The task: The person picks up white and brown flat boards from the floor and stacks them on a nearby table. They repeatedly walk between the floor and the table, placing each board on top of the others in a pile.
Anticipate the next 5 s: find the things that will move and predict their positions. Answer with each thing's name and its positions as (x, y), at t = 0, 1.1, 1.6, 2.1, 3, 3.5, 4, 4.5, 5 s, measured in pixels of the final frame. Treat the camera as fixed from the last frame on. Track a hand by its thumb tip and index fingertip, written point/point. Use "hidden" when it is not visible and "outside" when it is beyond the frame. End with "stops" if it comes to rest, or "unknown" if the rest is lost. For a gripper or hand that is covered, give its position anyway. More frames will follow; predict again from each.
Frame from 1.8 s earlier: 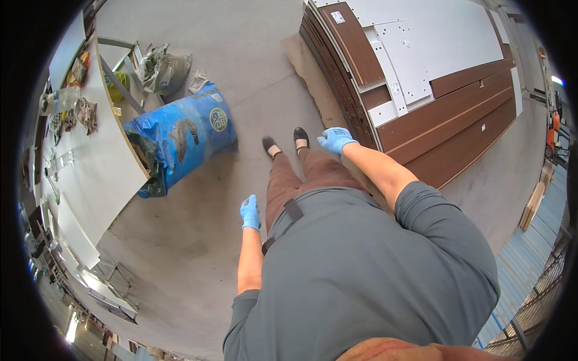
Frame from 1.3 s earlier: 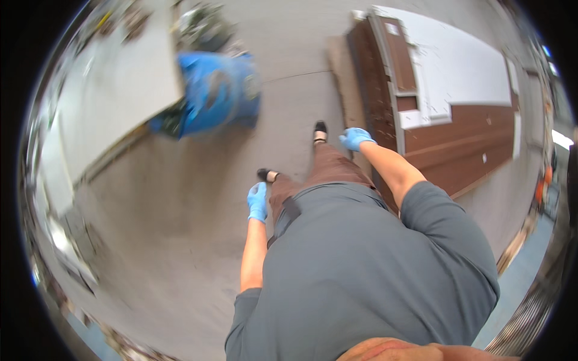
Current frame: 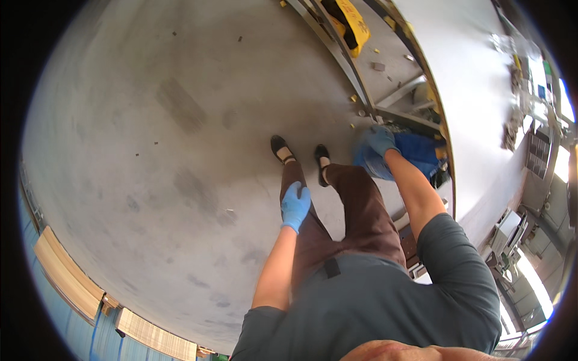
small brown wood block: hidden (355, 64) (355, 64) (355, 63) (331, 145) (378, 190) (405, 261) (399, 275) (398, 273)
small brown wood block: hidden hidden hidden hidden (321, 139) (370, 189) (407, 265) hidden hidden
left hand: (306, 189)/(298, 184) (320, 128)/(320, 122) (314, 122)/(316, 115) (315, 124)/(316, 119) (315, 132)/(327, 130) (372, 185)/(372, 167) (419, 256)/(421, 255) (413, 263)/(409, 257) (391, 265)/(387, 260)
right hand: (366, 130)/(370, 130) (380, 74)/(394, 72) (379, 69)/(385, 68) (354, 60)/(357, 53) (327, 147)/(325, 123) (391, 210)/(413, 184) (413, 277)/(432, 270) (405, 286)/(418, 284) (403, 277)/(409, 281)

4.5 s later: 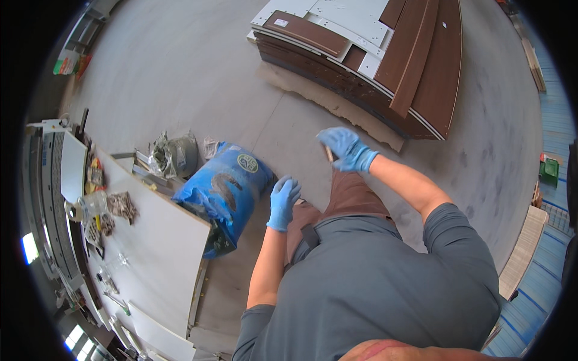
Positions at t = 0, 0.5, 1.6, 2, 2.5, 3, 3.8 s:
small brown wood block: (328, 152) (357, 74) (354, 71) (353, 71) (351, 74) (354, 69) (349, 97)
left hand: (289, 181)/(290, 176) (320, 169)/(319, 169) (331, 152)/(330, 154) (331, 152)/(331, 153) (331, 151)/(330, 153) (331, 148)/(329, 150) (349, 86)/(346, 92)
right hand: (331, 158)/(321, 135) (355, 74)/(360, 56) (351, 68)/(358, 56) (352, 70)/(356, 55) (351, 72)/(350, 56) (352, 67)/(354, 51) (350, 83)/(350, 92)

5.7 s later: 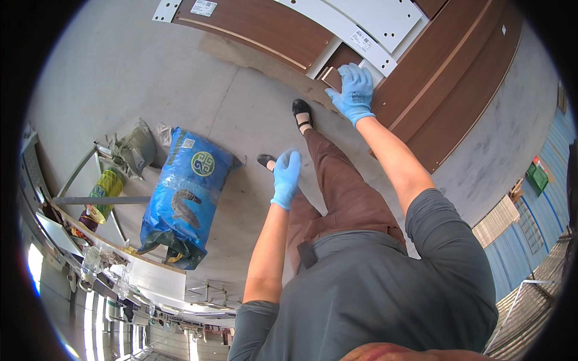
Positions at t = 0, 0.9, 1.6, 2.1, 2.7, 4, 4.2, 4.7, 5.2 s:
left hand: (295, 153)/(296, 149) (298, 156)/(298, 153) (295, 159)/(295, 157) (283, 168)/(283, 166) (252, 189)/(253, 188) (308, 166)/(303, 166) (310, 164)/(306, 163) (263, 187)/(265, 190) (250, 233)/(254, 229)
right hand: (330, 90)/(340, 70) (327, 89)/(337, 67) (326, 91)/(336, 67) (340, 123)/(352, 108) (374, 161)/(373, 164) (392, 139)/(386, 146) (396, 143)/(392, 148) (380, 142)/(378, 145) (299, 127)/(308, 127)

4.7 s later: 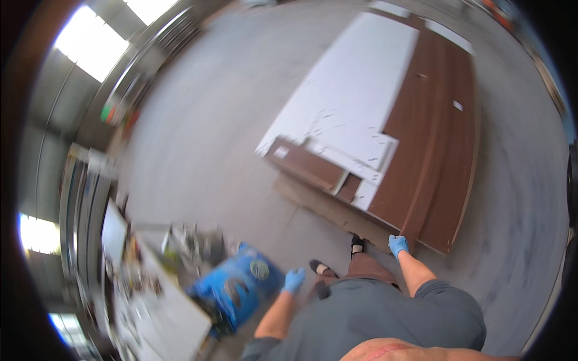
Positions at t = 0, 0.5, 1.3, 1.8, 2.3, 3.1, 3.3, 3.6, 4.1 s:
left hand: (303, 270)/(304, 274) (284, 319)/(289, 320) (296, 335)/(300, 337) outside outside outside outside outside outside
right hand: (391, 236)/(392, 242) (330, 227)/(337, 229) (292, 256)/(299, 254) (262, 308)/(266, 301) (240, 344)/(242, 338) outside outside outside outside

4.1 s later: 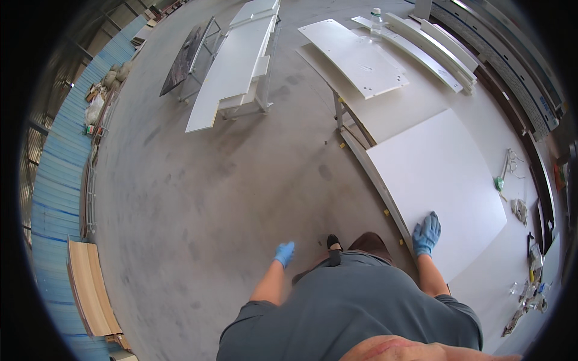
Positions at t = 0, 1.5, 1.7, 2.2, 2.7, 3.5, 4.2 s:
left hand: (293, 242)/(292, 247) (241, 139)/(241, 142) (252, 130)/(252, 134) (282, 115)/(281, 120) (317, 115)/(316, 119) (377, 160)/(367, 163) (371, 150)/(368, 151)
right hand: (420, 224)/(429, 216) (306, 109)/(310, 108) (313, 107)/(316, 109) (336, 126)/(337, 131) (333, 167)/(331, 172) (412, 273)/(407, 270) (417, 270)/(409, 269)

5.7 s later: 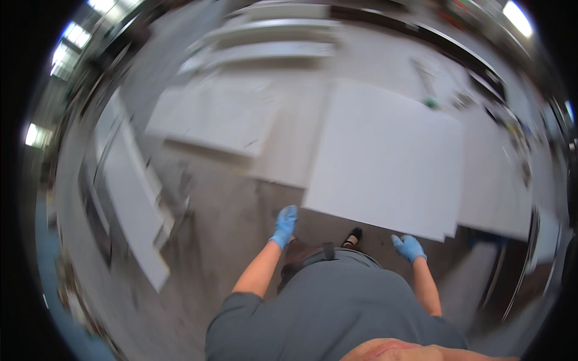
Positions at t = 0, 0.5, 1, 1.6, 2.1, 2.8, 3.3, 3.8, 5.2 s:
left hand: (292, 208)/(293, 209) (207, 231)/(213, 234) (180, 214)/(184, 218) (154, 183)/(158, 187) (159, 144)/(162, 147) (146, 144)/(148, 149) (136, 140)/(139, 144) (130, 123)/(132, 125) (120, 119)/(123, 124)
right hand: (392, 236)/(398, 245) (234, 212)/(241, 212) (181, 160)/(180, 153) (186, 139)/(180, 124) (192, 132)/(186, 120) (150, 120)/(152, 109) (157, 104)/(162, 100) (149, 77)/(153, 75) (115, 93)/(116, 93)

